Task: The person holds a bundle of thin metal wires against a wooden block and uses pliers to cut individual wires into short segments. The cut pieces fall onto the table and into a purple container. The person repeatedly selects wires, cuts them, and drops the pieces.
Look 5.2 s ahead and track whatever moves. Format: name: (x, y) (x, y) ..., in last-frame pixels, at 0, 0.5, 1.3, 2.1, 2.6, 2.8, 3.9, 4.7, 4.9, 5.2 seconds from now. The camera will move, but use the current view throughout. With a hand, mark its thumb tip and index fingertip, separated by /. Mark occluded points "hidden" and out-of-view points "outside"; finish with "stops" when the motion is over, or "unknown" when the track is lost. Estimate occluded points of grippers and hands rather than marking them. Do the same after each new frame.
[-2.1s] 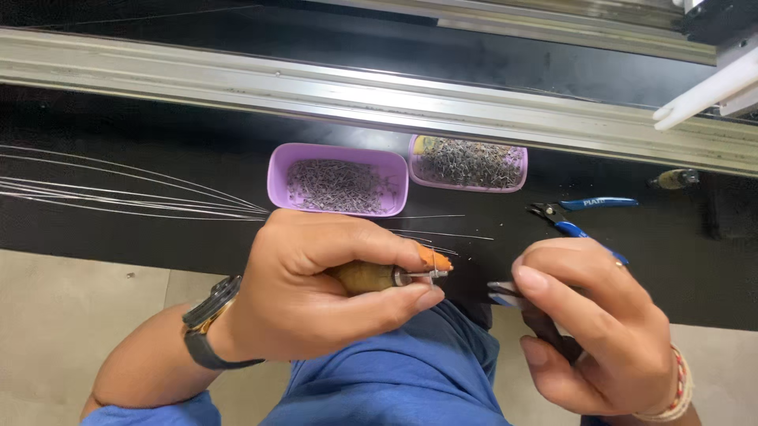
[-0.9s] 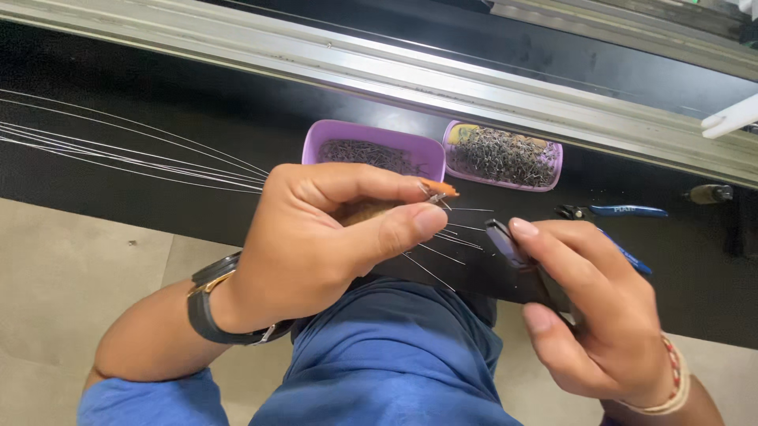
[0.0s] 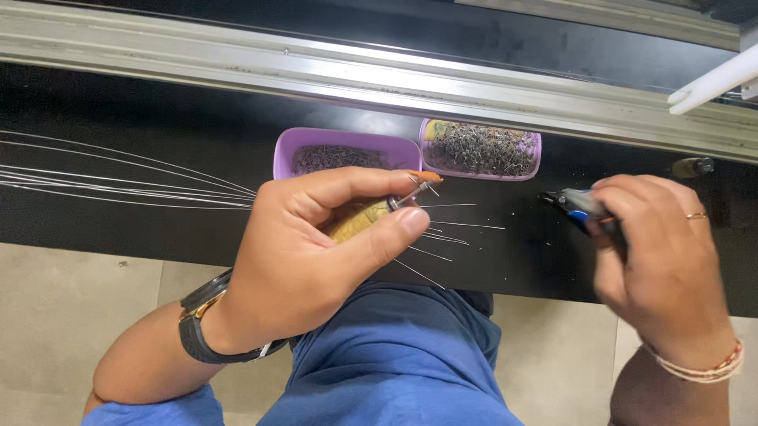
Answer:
wooden-handled mandrel tool: (367, 220) (413, 227) (447, 234) (370, 215) (312, 193) (308, 218) (294, 237) (295, 238) (325, 262) (454, 307)
black-handled flat-nose pliers: (602, 219) (642, 243) (538, 261) (601, 217) (516, 196) (467, 166) (507, 193) (556, 274) (555, 269) (630, 303)
blue-handled wire cutters: (574, 211) (612, 217) (512, 233) (581, 197) (611, 201) stops
small wire spring: (425, 185) (455, 184) (476, 186) (400, 164) hidden hidden hidden hidden hidden hidden
left hand: (421, 220)/(422, 188) (455, 225)/(450, 191) (485, 230)/(471, 190) (404, 203)/(398, 166) (334, 176)/(342, 140) (334, 192)/(335, 167) (320, 211)/(306, 200) (322, 211)/(303, 202) (358, 246)/(344, 217) (501, 320)/(518, 276)
right hand: (604, 220)/(596, 200) (611, 241)/(627, 215) (507, 267)/(525, 228) (579, 219)/(603, 196) (512, 197)/(511, 184) (470, 170)/(476, 152) (513, 202)/(501, 179) (561, 273)/(550, 267) (558, 266)/(547, 259) (562, 295)/(610, 286)

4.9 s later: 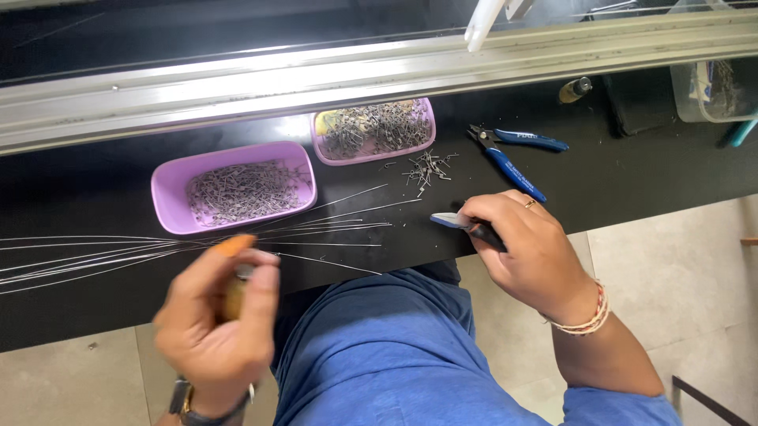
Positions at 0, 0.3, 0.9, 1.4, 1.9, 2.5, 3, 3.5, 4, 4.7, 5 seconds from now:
wooden-handled mandrel tool: (235, 296) (367, 301) (361, 273) (319, 262) (306, 280) (302, 285) (306, 273) (285, 275) (291, 279) (279, 368) (278, 395)
black-handled flat-nose pliers: (476, 227) (521, 246) (497, 251) (432, 244) (445, 268) (443, 263) (415, 267) (434, 265) (426, 281) (421, 320) (386, 331)
small wire spring: hidden hidden (413, 234) (382, 217) (385, 237) (386, 236) (365, 221) (353, 230) (381, 253) (282, 370) (296, 387)
left hand: (268, 268)/(242, 242) (416, 299)/(420, 251) (407, 274)/(408, 239) (371, 265)/(371, 221) (356, 280)/(360, 248) (358, 275)/(358, 237) (324, 291)/(353, 256) (335, 273)/(342, 235) (357, 266)/(361, 253) (295, 380)/(283, 347) (276, 405)/(281, 368)
right hand: (479, 223)/(465, 220) (464, 257)/(501, 235) (492, 281)/(474, 232) (431, 278)/(436, 214) (472, 307)/(421, 236) (456, 315)/(436, 227) (419, 280)/(414, 229) (448, 318)/(418, 224) (447, 311)/(412, 249) (445, 335)/(402, 322) (403, 334)/(359, 341)

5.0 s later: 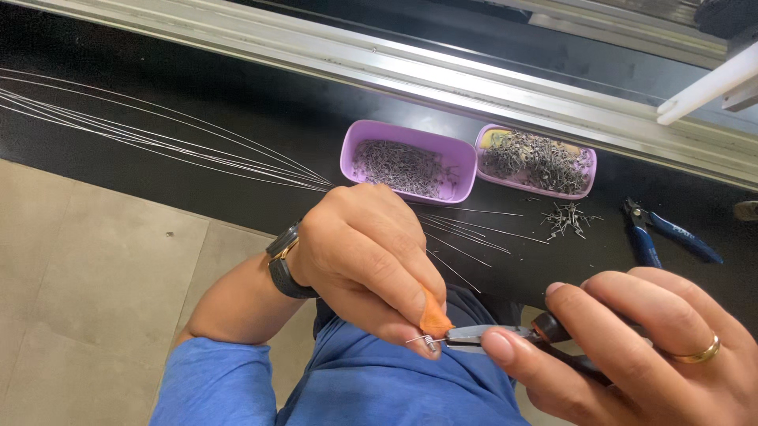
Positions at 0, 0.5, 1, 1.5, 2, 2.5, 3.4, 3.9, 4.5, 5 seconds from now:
wooden-handled mandrel tool: (428, 341) (390, 260) (357, 189) (411, 237) (509, 282) (502, 263) (469, 254) (466, 260) (488, 243) (456, 254)
black-handled flat-nose pliers: (521, 337) (550, 310) (621, 226) (636, 225) (667, 296) (672, 268) (583, 305) (574, 302) (555, 295) (575, 308)
small wire spring: (430, 343) (427, 280) hidden hidden hidden hidden hidden hidden hidden hidden
small wire spring: hidden hidden hidden hidden (590, 285) (570, 257) (544, 252) (540, 256) (532, 225) (540, 249)
left hand: (424, 348)/(435, 319) (441, 300)/(447, 250) (384, 163)/(395, 139) (448, 240)/(455, 188) (557, 306)/(576, 236) (561, 281)/(574, 249) (523, 277)/(536, 245) (521, 279)/(529, 248) (490, 271)/(526, 252) (515, 277)/(529, 249)
right hand: (536, 349)/(491, 333) (556, 334)/(567, 284) (621, 234)/(614, 215) (625, 232)/(619, 218) (597, 291)/(619, 273) (625, 285)/(635, 243) (616, 346)/(561, 265) (583, 345)/(571, 268) (542, 322)/(572, 257) (583, 364)/(574, 268)

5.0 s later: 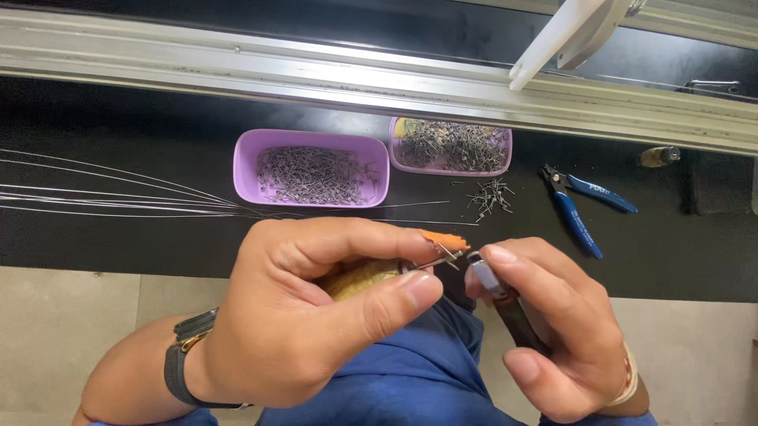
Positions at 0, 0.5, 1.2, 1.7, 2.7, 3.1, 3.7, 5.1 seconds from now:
wooden-handled mandrel tool: (365, 278) (363, 275) (341, 353) (329, 394) (335, 219) (355, 234) (413, 267) (270, 198)
black-handled flat-nose pliers: (502, 297) (484, 307) (487, 328) (431, 351) (638, 212) (647, 244) (535, 298) (539, 227)
blue-handled wire cutters: (573, 195) (573, 195) (573, 195) (573, 195) (609, 194) (612, 227) (479, 258) (590, 193)
small wire spring: (450, 256) (453, 269) (345, 353) (343, 391) (394, 193) (392, 184) (444, 218) hidden
left hand: (428, 292)/(440, 256) (434, 288)/(432, 266) (348, 360)/(337, 329) (320, 393)/(327, 358) (388, 219)/(385, 197) (395, 224)/(388, 179) (453, 266)/(435, 223) (288, 181)/(296, 142)
right hand: (516, 353)/(496, 256) (492, 339)/(473, 271) (511, 340)/(469, 325) (437, 321)/(393, 364) (593, 240)/(648, 208) (611, 252)/(636, 222) (492, 302)/(516, 256) (531, 225)/(534, 216)

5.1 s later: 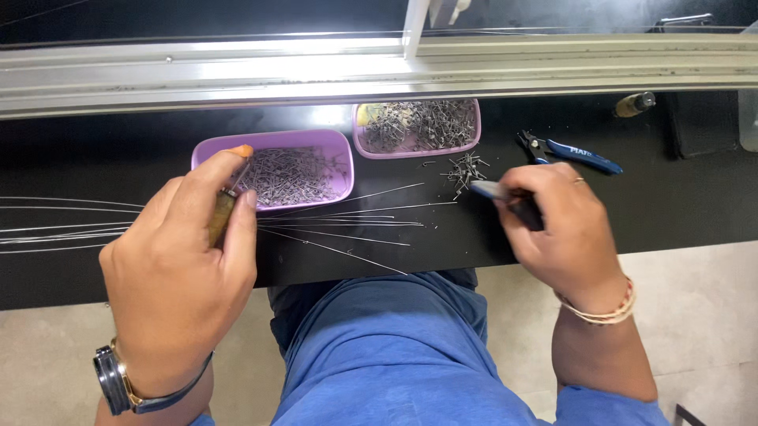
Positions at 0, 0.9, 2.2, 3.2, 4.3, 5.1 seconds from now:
wooden-handled mandrel tool: (221, 213) (411, 289) (399, 289) (326, 278) (341, 262) (317, 279)
black-handled flat-nose pliers: (514, 201) (581, 218) (506, 300) (459, 277) (438, 280) (442, 279)
small wire spring: hidden (500, 238) (450, 269) (407, 241) (386, 225) (401, 238)
left hand: (239, 193)/(240, 152) (464, 293)/(468, 235) (447, 293)/(418, 230) (383, 282)/(392, 243) (363, 305)/(375, 261) (373, 282)/(380, 246)
right hand: (506, 200)/(506, 190) (514, 244)/(550, 210) (480, 276)/(483, 269) (484, 315)/(441, 240) (442, 314)/(439, 241) (454, 320)/(439, 243)

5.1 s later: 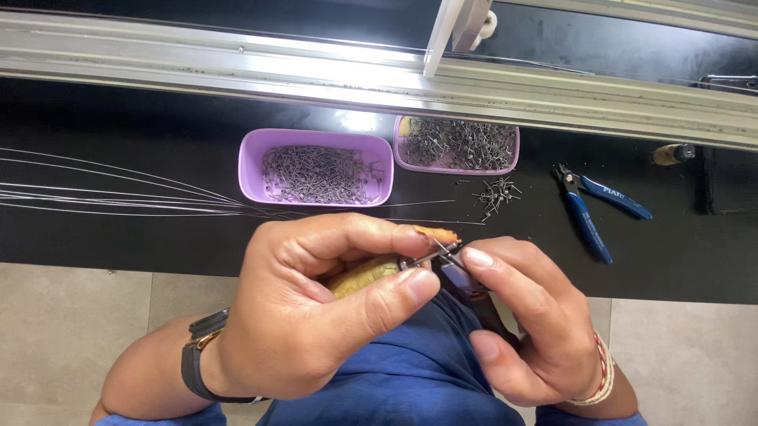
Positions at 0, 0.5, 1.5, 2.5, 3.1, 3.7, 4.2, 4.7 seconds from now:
wooden-handled mandrel tool: (367, 276) (371, 284) (346, 392) (301, 243) (431, 291) (428, 287) (417, 296) (392, 270)
black-handled flat-nose pliers: (476, 296) (493, 307) (449, 351) (524, 193) (574, 234) (541, 337) (498, 352) (558, 251)
small wire spring: (447, 250) (438, 281) (358, 388) hidden hidden hidden hidden hidden
small wire spring: hidden hidden hidden hidden (511, 265) (491, 243) (473, 267) (463, 249)
left hand: (422, 287)/(431, 254) (432, 310)/(425, 273) (345, 406)/(351, 367) (337, 217)/(333, 189) (483, 305)/(492, 229) (479, 283)/(489, 237) (470, 301)/(483, 269) (451, 282)/(461, 246)
right hand: (483, 338)/(478, 260) (506, 354)/(479, 271) (451, 342)/(425, 345) (532, 208)/(519, 175) (522, 265)/(539, 236) (511, 285)/(537, 292) (491, 319)/(488, 306) (529, 294)/(521, 231)

